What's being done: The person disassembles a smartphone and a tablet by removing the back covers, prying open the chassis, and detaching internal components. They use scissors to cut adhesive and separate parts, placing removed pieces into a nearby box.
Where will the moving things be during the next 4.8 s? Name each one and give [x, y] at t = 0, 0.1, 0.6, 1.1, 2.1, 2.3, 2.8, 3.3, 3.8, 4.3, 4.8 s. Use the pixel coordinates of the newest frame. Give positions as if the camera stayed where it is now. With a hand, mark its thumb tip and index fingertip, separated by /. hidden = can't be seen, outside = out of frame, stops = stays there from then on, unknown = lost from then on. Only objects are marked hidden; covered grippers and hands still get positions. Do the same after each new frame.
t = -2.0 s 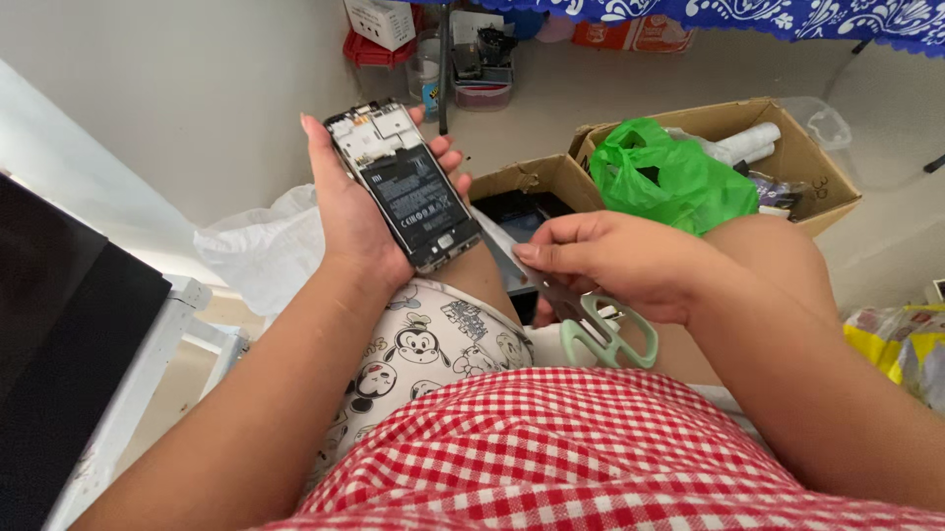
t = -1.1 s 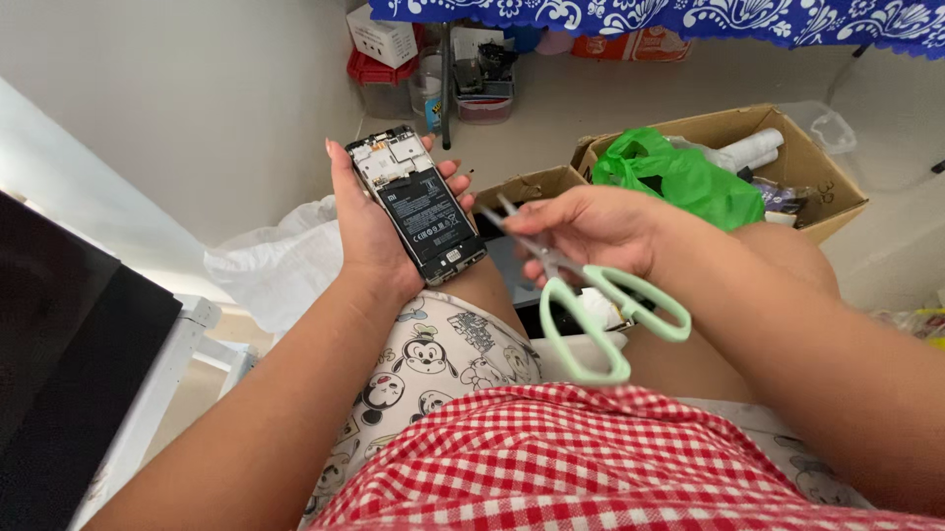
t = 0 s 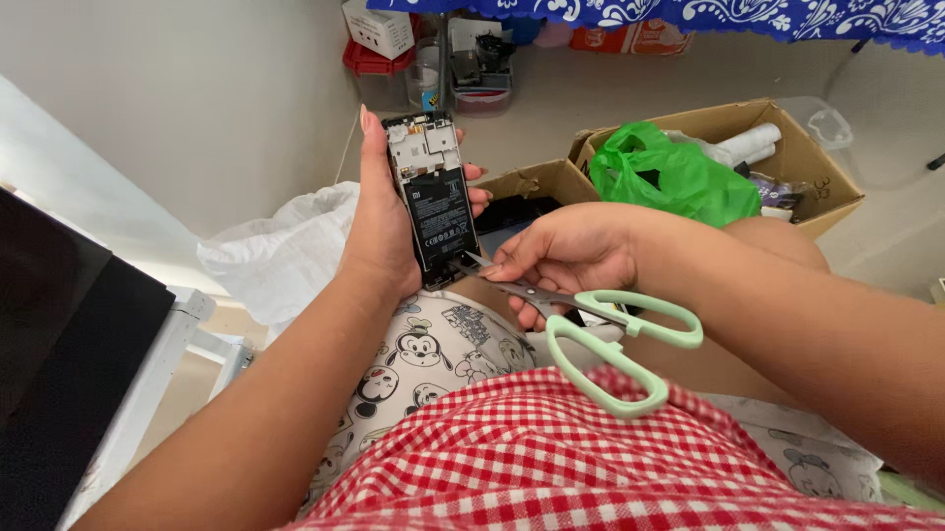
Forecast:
opened smartphone with black battery: [433, 199] [435, 199] [434, 198] [431, 202] [447, 208] [454, 210] [462, 217] [465, 224] [468, 229] stops
scissors with mint green handles: [561, 307] [558, 306] [548, 308] [559, 308] [621, 211] [595, 200] [566, 176] [597, 187] [602, 198] [596, 215] [582, 250]
left hand: [358, 114]/[460, 132] [361, 112]/[461, 130] [360, 114]/[455, 134] [351, 124]/[448, 139] [384, 115]/[497, 163] [399, 111]/[499, 160] [416, 120]/[514, 180] [433, 127]/[513, 189] [439, 128]/[490, 180] [445, 138]/[508, 203] [451, 138]/[515, 209]
right hand: [496, 271]/[498, 279] [493, 271]/[497, 278] [487, 270]/[492, 276] [497, 268]/[500, 280] [573, 161]/[583, 164] [556, 192]/[571, 190] [532, 187]/[535, 171] [492, 199]/[523, 195] [484, 203]/[532, 215] [493, 209]/[530, 226] [506, 205]/[526, 246]

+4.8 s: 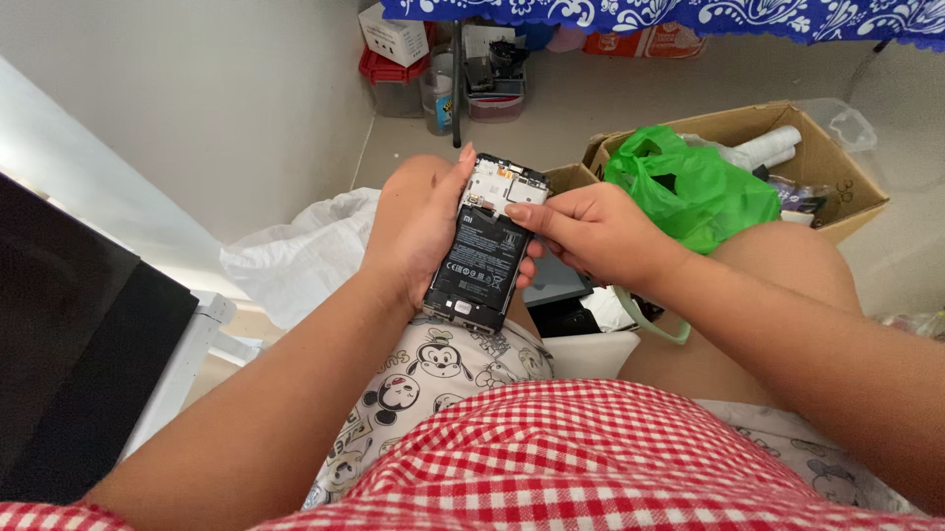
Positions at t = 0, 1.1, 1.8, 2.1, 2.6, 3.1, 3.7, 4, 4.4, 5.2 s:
opened smartphone with black battery: [486, 242] [464, 225] [475, 238] [471, 237] [470, 234] [383, 233] [278, 267] [338, 228] [466, 246] [477, 252]
scissors with mint green handles: [598, 258] [609, 241] [606, 196] [567, 168] [564, 165] [453, 131] [344, 115] [427, 122] [573, 190] [592, 199]
small black flex cable piece: hidden [517, 168] [487, 191] [492, 180] [492, 184] [380, 134] hidden hidden hidden hidden
left hand: [468, 147]/[530, 216] [429, 140]/[512, 181] [442, 152]/[522, 197] [439, 154]/[518, 191] [432, 153]/[514, 190] [313, 192]/[395, 174] [209, 240]/[286, 208] [265, 186]/[356, 173] [413, 174]/[499, 198] [436, 184]/[514, 209]
right hand: [521, 213]/[541, 254] [530, 140]/[567, 205] [496, 182]/[552, 189] [500, 164]/[530, 156] [508, 176]/[508, 164] [398, 139]/[406, 139] [263, 107]/[288, 99] [345, 95]/[348, 113] [478, 196]/[485, 180] [502, 201]/[515, 189]

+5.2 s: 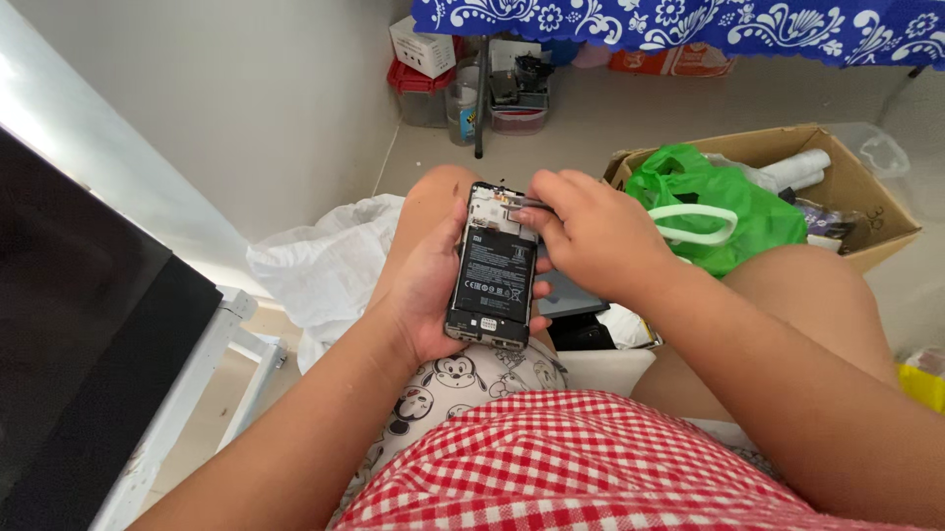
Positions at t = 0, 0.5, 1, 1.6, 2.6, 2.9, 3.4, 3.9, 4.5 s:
opened smartphone with black battery: [495, 265] [499, 271] [504, 274] [503, 276] [502, 288] stops
scissors with mint green handles: [613, 218] [620, 217] [629, 219] [614, 231] [611, 257] [609, 260] [612, 261] [634, 247] [625, 251]
left hand: [457, 196]/[534, 224] [467, 198]/[533, 236] [469, 200]/[545, 242] [474, 198]/[549, 253] [482, 205]/[547, 262] [484, 203]/[545, 260] [486, 207]/[547, 264] [481, 207]/[548, 260] [488, 204]/[553, 263]
right hand: [522, 216]/[536, 204] [512, 230]/[526, 217] [519, 234]/[552, 225] [509, 231]/[537, 233] [519, 242]/[546, 263] [521, 241]/[549, 262] [521, 243]/[547, 265] [537, 235]/[561, 223] [515, 237]/[543, 246]

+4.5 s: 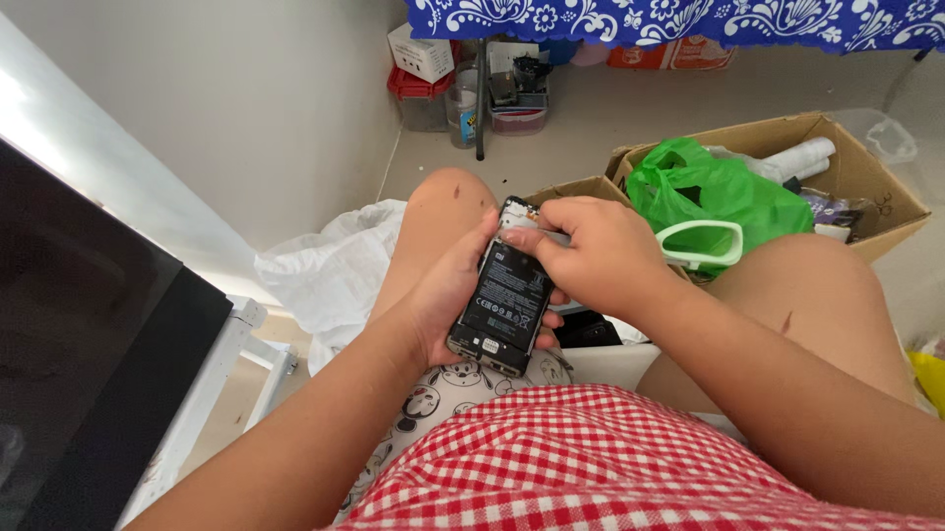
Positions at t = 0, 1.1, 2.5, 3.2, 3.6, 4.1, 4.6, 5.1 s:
opened smartphone with black battery: [508, 288] [505, 284] [502, 316] [499, 322] [509, 336] [521, 322] [537, 349] [529, 349]
scissors with mint green handles: [623, 246] [627, 249] [704, 241] [660, 228] [639, 222] [631, 234] [610, 239] [624, 237]
left hand: [487, 205]/[552, 260] [485, 203]/[552, 256] [516, 222]/[568, 311] [512, 220]/[568, 318] [538, 308]/[564, 326] [554, 304]/[580, 328] [523, 243]/[611, 335] [542, 259]/[602, 326]
right hand: [513, 236]/[542, 244] [520, 236]/[549, 256] [578, 297]/[588, 275] [550, 305]/[548, 283] [548, 285]/[535, 268] [656, 148]/[664, 133] [592, 169]/[610, 154] [618, 132]/[640, 145]

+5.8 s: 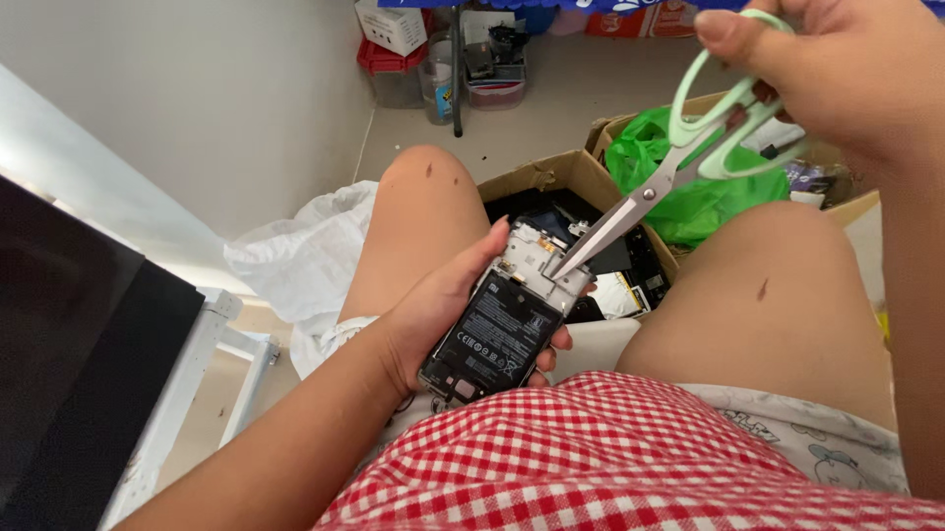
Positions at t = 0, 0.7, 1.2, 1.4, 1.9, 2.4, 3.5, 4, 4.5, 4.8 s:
opened smartphone with black battery: [506, 316] [506, 307] [508, 313] [510, 318] [507, 300] [505, 307] [441, 233] [454, 242] [436, 244] [440, 242]
scissors with mint green handles: [667, 177] [631, 229] [641, 232] [653, 233] [626, 236] [630, 234] [669, 187] [661, 205] [636, 247] [622, 238]
left hand: [503, 219]/[585, 284] [498, 215]/[576, 275] [507, 223]/[572, 293] [511, 227]/[574, 299] [485, 208]/[572, 267] [495, 216]/[562, 282] [380, 168]/[460, 186] [379, 168]/[474, 169] [339, 155]/[464, 171] [363, 153]/[496, 165]
right hand: [705, 28]/[717, 57] [648, 116]/[664, 139] [656, 106]/[677, 123] [660, 103]/[689, 117] [645, 134]/[657, 161] [657, 107]/[682, 129] [807, 90]/[773, 147] [811, 60]/[800, 110] [761, 94]/[796, 107] [738, 86]/[736, 142]

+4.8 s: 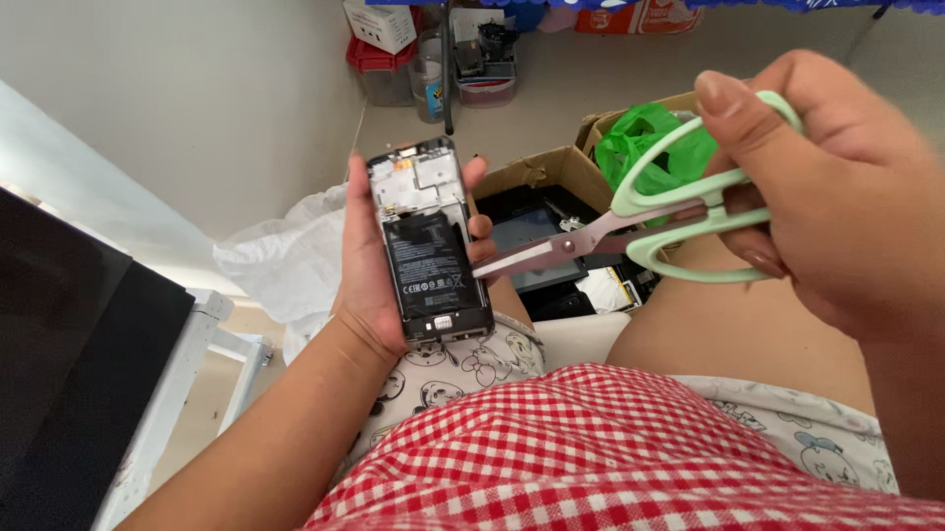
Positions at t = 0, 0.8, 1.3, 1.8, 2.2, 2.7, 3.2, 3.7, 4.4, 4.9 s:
opened smartphone with black battery: [428, 242] [453, 246] [449, 248] [456, 252] [466, 254] [418, 224] [329, 170] [393, 181] [535, 231] [494, 273]
scissors with mint green handles: [608, 233] [628, 225] [624, 239] [618, 241] [608, 243] [714, 147] [439, 352] [455, 349] stops
left hand: [349, 154]/[483, 163] [388, 169]/[495, 175] [389, 166]/[499, 180] [408, 164]/[516, 196] [421, 165]/[518, 205] [348, 176]/[445, 151] [209, 113]/[355, 84] [270, 102]/[415, 108] [520, 252]/[500, 153] [515, 268]/[496, 169]
right hand: [720, 77]/[721, 134] [756, 73]/[729, 122] [717, 138]/[708, 165] [681, 157]/[689, 167] [647, 147]/[656, 146] [820, 90]/[796, 115] [498, 322]/[512, 316] [508, 223]/[522, 255] [528, 208]/[493, 214] [504, 263]/[502, 284]

